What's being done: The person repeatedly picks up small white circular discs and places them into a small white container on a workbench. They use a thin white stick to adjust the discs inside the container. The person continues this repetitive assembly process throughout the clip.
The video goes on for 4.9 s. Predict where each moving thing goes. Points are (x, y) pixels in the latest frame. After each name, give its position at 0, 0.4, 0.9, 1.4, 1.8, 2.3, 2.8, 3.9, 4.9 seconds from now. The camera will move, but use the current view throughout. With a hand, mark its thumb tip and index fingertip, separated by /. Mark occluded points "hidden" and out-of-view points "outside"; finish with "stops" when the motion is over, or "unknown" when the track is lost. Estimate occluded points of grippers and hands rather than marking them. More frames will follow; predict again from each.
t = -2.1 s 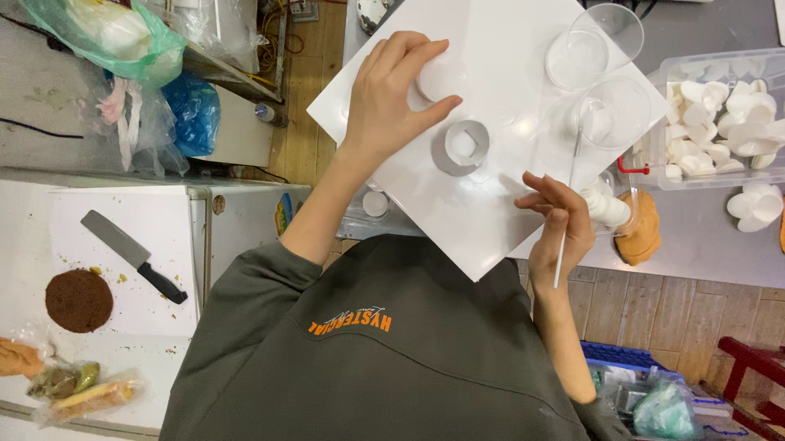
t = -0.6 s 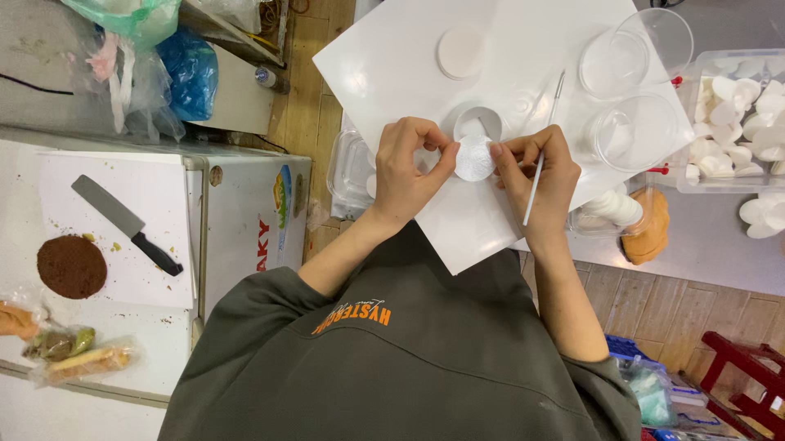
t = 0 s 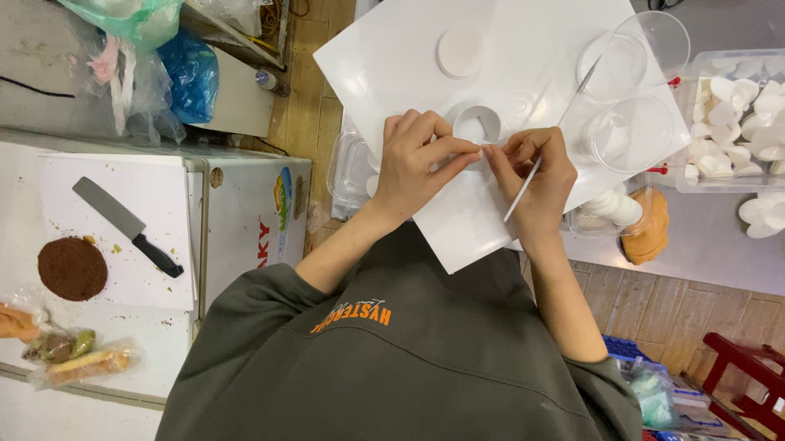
thin white paintbrush: (549, 142) (526, 133) (567, 159) (705, 77) (550, 215) (533, 222) (549, 226) (559, 139) (572, 156)
white paper flower: (476, 126) (476, 126) (486, 134) (485, 150) (477, 130) (478, 128) (478, 133) (507, 132) (513, 131)
glossy white square board: (500, 86) (500, 86) (500, 86) (500, 86) (500, 86) (500, 86) (496, 84) (520, 93) (521, 93)
thin white disc: hidden hidden hidden hidden hidden hidden hidden (456, 87) (495, 129)
left hand: (477, 156)/(471, 150) (475, 156)/(467, 150) (468, 161)/(472, 146) (474, 160)/(474, 138) (470, 162)/(456, 151) (475, 162)/(459, 149) (461, 158)/(456, 141) (468, 118)/(464, 54) (508, 158)/(512, 96)
right hand: (488, 146)/(520, 155) (496, 159)/(504, 167) (532, 180)/(542, 148) (684, 40)/(652, 84) (538, 202)/(541, 197) (527, 211)/(527, 205) (543, 211)/(545, 206) (505, 162)/(542, 124) (536, 161)/(557, 152)

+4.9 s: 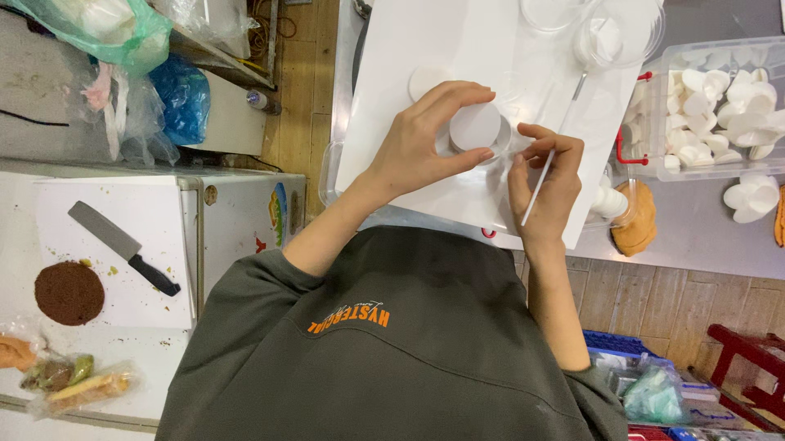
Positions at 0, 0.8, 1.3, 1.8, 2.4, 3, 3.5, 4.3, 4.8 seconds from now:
thin white paintbrush: (553, 149) (542, 167) (548, 167) (549, 167) (550, 166) (555, 138) (602, 144) (573, 195) (559, 221)
white paper flower: (493, 135) (493, 135) (493, 135) (493, 135) (493, 135) (502, 134) (511, 135) (499, 142) (489, 121)
thin white disc: (475, 127) (480, 159) (484, 161) (485, 159) (490, 160) (492, 154) (504, 154) (492, 164) (489, 148)
left hand: (490, 154)/(488, 95) (474, 140)/(462, 110) (471, 140)/(459, 115) (471, 138)/(458, 118) (491, 157)/(484, 150) (487, 152)/(478, 146) (493, 166)/(496, 151) (475, 158)/(484, 155) (472, 147)/(480, 138)
right hand: (519, 157)/(538, 147) (499, 157)/(525, 179) (506, 153)/(532, 180) (507, 153)/(531, 178) (504, 153)/(530, 176) (513, 156)/(525, 168) (565, 170)/(568, 144) outside (538, 187)/(550, 182)

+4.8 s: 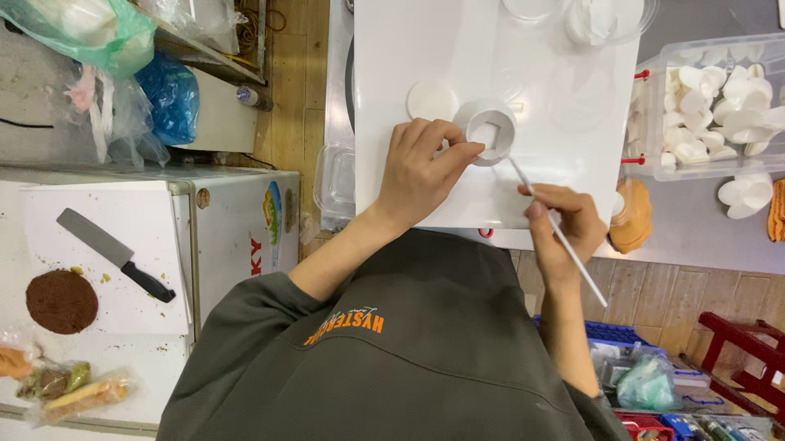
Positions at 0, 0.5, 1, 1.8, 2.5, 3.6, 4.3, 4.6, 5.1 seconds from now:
thin white paintbrush: (557, 230) (534, 232) (559, 222) (557, 234) (532, 176) (525, 173) (523, 165) (537, 155) (553, 160)
thin white disc: hidden hidden (429, 99) (465, 145) (473, 163) (471, 161) (481, 157) stops
left hand: (468, 155)/(477, 147) (477, 158)/(482, 150) (443, 136)/(419, 65) (469, 177)/(465, 116) (456, 152)/(445, 130) (458, 151)/(452, 142) (475, 161)/(465, 151) stops
right hand: (536, 196)/(548, 190) (515, 198)/(520, 194) (552, 195)/(560, 179) (531, 202)/(541, 207) (494, 150)/(526, 163) (486, 147)/(519, 163) (502, 162)/(520, 170) (503, 157)/(528, 162) (522, 156)/(529, 128)

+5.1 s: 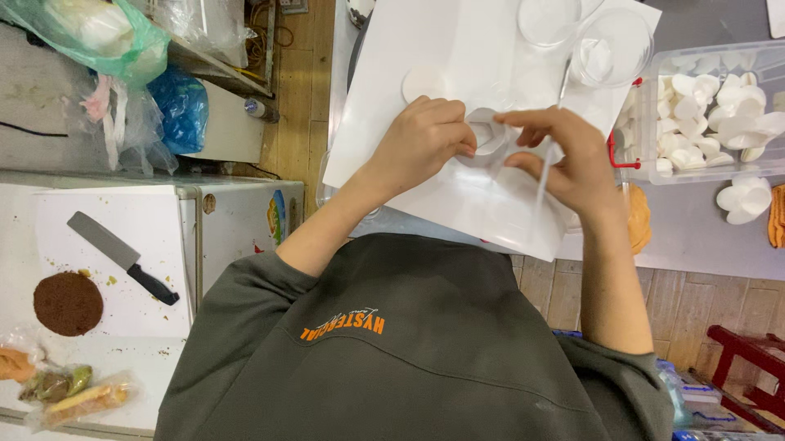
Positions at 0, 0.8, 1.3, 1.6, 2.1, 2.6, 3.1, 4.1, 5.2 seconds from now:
thin white paintbrush: (548, 153) outside (599, 171) (554, 222) (541, 222) (547, 212) (548, 214) (532, 172) (532, 169)
thin white disc: hidden hidden hidden hidden hidden (420, 74) (420, 73) (474, 154) (475, 155)
left hand: (476, 151)/(466, 147) (479, 154)/(467, 151) (483, 145)/(468, 142) (482, 141)/(473, 142) (481, 138)/(478, 133) (435, 101)/(415, 46) (434, 98)/(419, 43) (459, 142)/(445, 150) (459, 143)/(445, 153)
right hand: (518, 150)/(524, 122) outside (574, 141)/(562, 124) (529, 183)/(527, 170) (526, 186)/(522, 171) (534, 183)/(533, 169) (545, 184)/(537, 168) (495, 147)/(521, 165) (496, 143)/(521, 162)

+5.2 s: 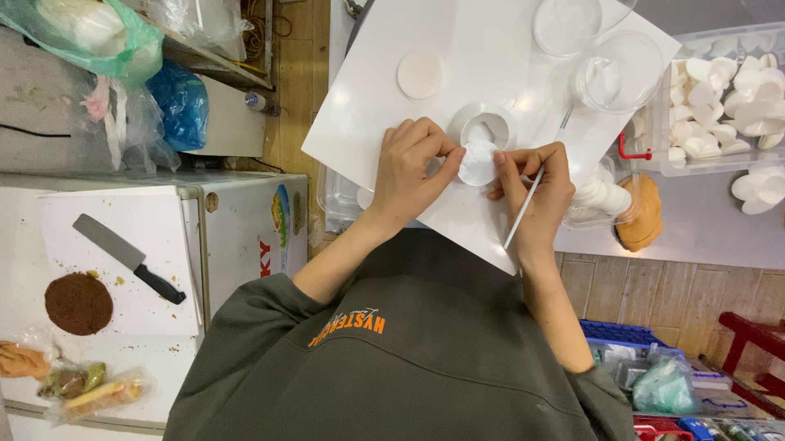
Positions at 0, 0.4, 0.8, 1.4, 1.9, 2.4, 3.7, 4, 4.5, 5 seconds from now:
thin white paintbrush: (537, 178) (539, 175) (549, 171) (536, 158) (568, 158) hidden (549, 223) (577, 207) (577, 204) (572, 219)
white paper flower: (482, 129) (482, 129) (482, 129) (493, 132) (498, 146) (489, 152) (489, 132) (487, 134) (527, 170) (520, 174)
left hand: (462, 152)/(448, 162) (466, 151)/(450, 153) (481, 162)/(470, 156) (483, 158)/(472, 152) (479, 170)/(481, 167) (480, 172)/(469, 165) (478, 158)/(464, 149) (486, 166)/(484, 113) (508, 183)/(505, 178) (498, 187)/(500, 165)
right hand: (500, 151)/(527, 171) (497, 150)/(526, 168) (496, 156)/(517, 164) (510, 161)/(518, 165) (527, 168)/(532, 131) unknown

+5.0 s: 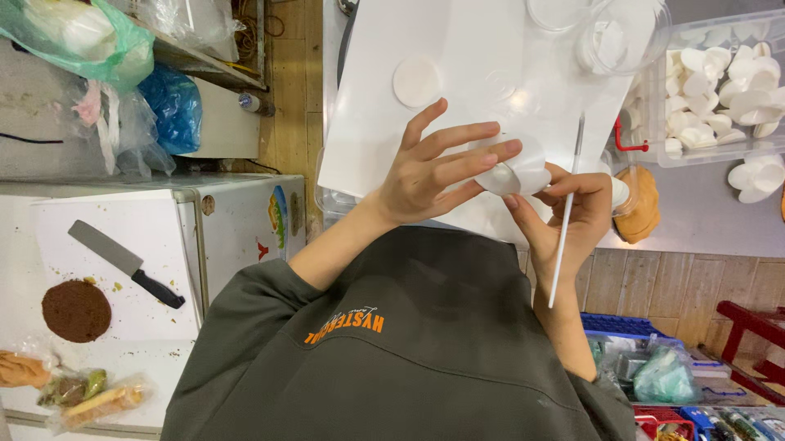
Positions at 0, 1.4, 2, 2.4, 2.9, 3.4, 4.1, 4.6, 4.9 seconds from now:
thin white paintbrush: (567, 211) (557, 200) (571, 201) (556, 198) (534, 190) (544, 174) (539, 155) stops
white paper flower: (513, 167) (482, 122) (482, 122) (482, 122) (482, 122) (486, 115) (467, 122) stops
thin white disc: hidden (416, 90) (419, 99) (446, 134) (475, 179) (484, 156) (476, 161) stops
left hand: (492, 180)/(492, 157) (430, 116)/(411, 61) (438, 128)/(413, 46) (465, 167)/(442, 85) (466, 164)/(444, 170) (451, 128)/(466, 118) (454, 150)/(442, 154) stops
right hand: (508, 196)/(559, 186) (528, 175)/(550, 167) (586, 191)/(563, 171) (523, 181)/(534, 184) (490, 173)/(521, 187) (509, 152)/(536, 170) (498, 148)/(532, 155) (493, 144)/(532, 149) (489, 145)/(531, 152)

